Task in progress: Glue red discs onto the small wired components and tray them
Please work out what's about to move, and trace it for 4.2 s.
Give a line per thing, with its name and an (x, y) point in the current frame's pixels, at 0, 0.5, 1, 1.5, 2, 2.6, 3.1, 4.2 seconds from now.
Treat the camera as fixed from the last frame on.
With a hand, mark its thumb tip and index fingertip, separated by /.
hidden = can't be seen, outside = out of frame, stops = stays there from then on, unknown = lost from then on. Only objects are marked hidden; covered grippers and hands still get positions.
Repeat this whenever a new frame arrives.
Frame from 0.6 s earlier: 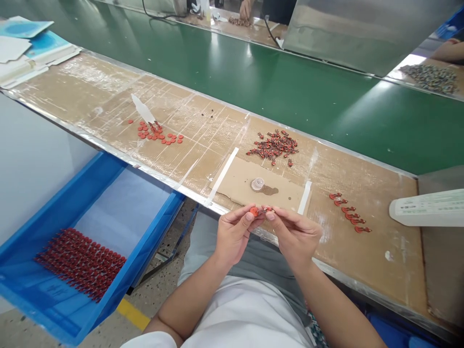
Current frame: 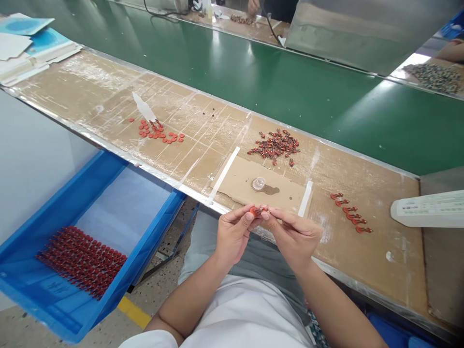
small red disc: (253, 210) (254, 211) (259, 214) (262, 215) (263, 215) (265, 216) (267, 216) (283, 213)
small red and black component: (262, 209) (262, 210) (267, 214) (269, 216) (271, 216) (274, 216) (279, 216) (292, 213)
left hand: (252, 213)/(253, 205) (252, 214)/(253, 207) (259, 220)/(257, 210) (264, 223)/(260, 211) (266, 224)/(261, 217) (265, 225)/(264, 218) (268, 226)/(268, 219) (283, 224)/(283, 216)
right hand: (264, 217)/(270, 210) (262, 219)/(269, 212) (265, 221)/(271, 214) (270, 223)/(277, 216) (269, 222)/(278, 215) (269, 218)/(277, 214) (275, 221)/(285, 215) (289, 217)/(296, 211)

